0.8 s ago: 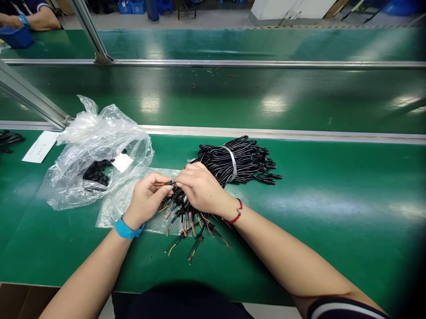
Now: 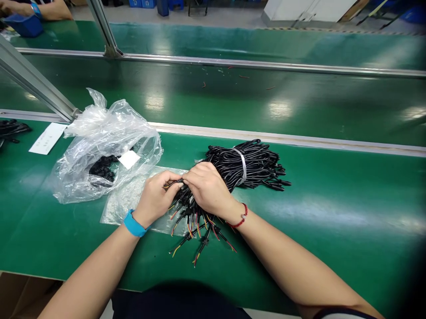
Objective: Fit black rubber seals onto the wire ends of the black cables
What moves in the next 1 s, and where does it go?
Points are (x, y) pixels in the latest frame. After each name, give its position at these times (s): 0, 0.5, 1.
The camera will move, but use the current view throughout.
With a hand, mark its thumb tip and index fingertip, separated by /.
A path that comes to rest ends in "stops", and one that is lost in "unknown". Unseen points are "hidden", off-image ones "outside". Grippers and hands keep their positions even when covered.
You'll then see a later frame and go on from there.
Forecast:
tied bundle of black cables: (236, 167) (236, 167) (226, 170)
small black rubber seal: (180, 181) (179, 192) hidden
left hand: (179, 184)/(182, 182) (175, 196)/(177, 195) (136, 164)/(139, 163)
right hand: (186, 180)/(183, 185) (196, 192)/(182, 188) (230, 181)/(211, 158)

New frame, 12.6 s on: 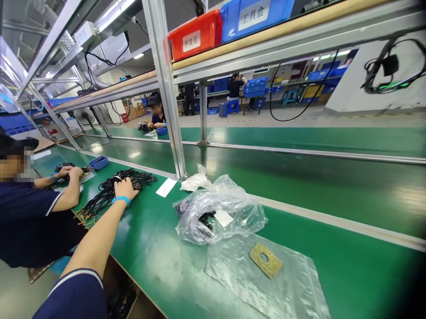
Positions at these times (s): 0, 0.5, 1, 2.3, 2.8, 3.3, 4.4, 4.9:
tied bundle of black cables: (121, 187) (82, 221) outside outside (412, 312) outside stops
left hand: (139, 191)/(129, 181) (88, 182)/(94, 180) (359, 256)/(329, 220) (337, 287)/(316, 272) (292, 249)/(286, 245) (235, 222)/(236, 220) (215, 231)/(216, 229) (268, 247)/(263, 241)

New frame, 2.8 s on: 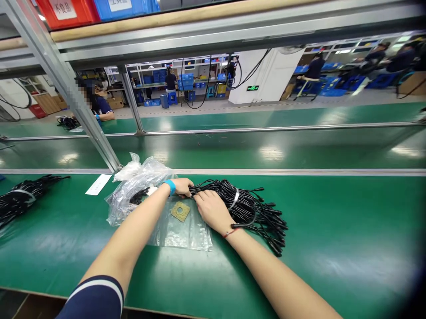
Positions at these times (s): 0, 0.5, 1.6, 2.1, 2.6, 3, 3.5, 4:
small black rubber seal: hidden hidden hidden (174, 198) (182, 211) (186, 217) (188, 218) (190, 221)
left hand: (196, 195)/(195, 194) (153, 189)/(156, 188) (146, 204)/(148, 202) (176, 199)/(176, 196) (185, 213)/(184, 209) (189, 220)/(189, 215) (190, 221)/(192, 217) (192, 225)/(195, 221)
right hand: (198, 203)/(195, 202) (200, 202)/(198, 204) (196, 217)/(192, 218) (190, 212)/(193, 219) (205, 212)/(202, 214) (207, 219)/(203, 226) stops

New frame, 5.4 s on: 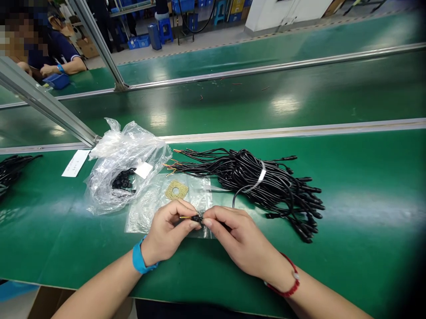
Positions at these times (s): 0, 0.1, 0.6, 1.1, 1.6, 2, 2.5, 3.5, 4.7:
small black rubber seal: (196, 219) (197, 221) (195, 213) (197, 212) (197, 216) (197, 217) (198, 224) (205, 239) (205, 239)
left hand: (196, 222)/(193, 218) (198, 224)/(196, 223) (193, 217)/(192, 211) (198, 215)/(200, 215) (199, 219)/(200, 220) (194, 222)/(195, 219) (194, 227)/(197, 231) (125, 186)/(128, 185) (164, 191)/(170, 185)
right hand: (205, 218)/(205, 232) (204, 219)/(207, 234) (207, 215)/(201, 219) (204, 212)/(201, 220) (202, 215)/(205, 227) (203, 221)/(201, 222) (200, 225)/(207, 238) (188, 197)/(185, 195) (191, 189)/(191, 191)

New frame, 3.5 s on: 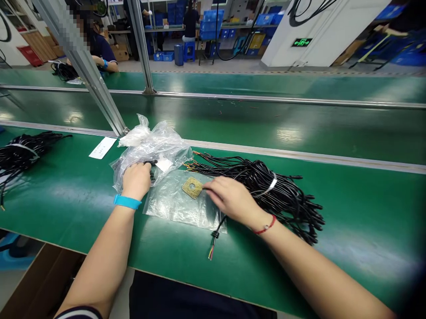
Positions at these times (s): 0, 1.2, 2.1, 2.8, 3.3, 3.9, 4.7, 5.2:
small black rubber seal: hidden (187, 181) (204, 194) (205, 196) (215, 199) (230, 193) (230, 199) (227, 196)
left hand: (149, 174)/(150, 174) (187, 183)/(193, 180) (206, 197)/(206, 192) (205, 199)/(209, 195) (215, 203)/(218, 197) (233, 192)/(226, 191) (229, 202)/(229, 202) (225, 200)/(225, 196)
right hand: (210, 191)/(205, 190) (208, 187)/(208, 190) (231, 200)/(226, 202) (231, 202)/(226, 204) (229, 202)/(224, 203) (248, 197)/(240, 198) (238, 198)/(235, 205) (244, 196)/(236, 200)

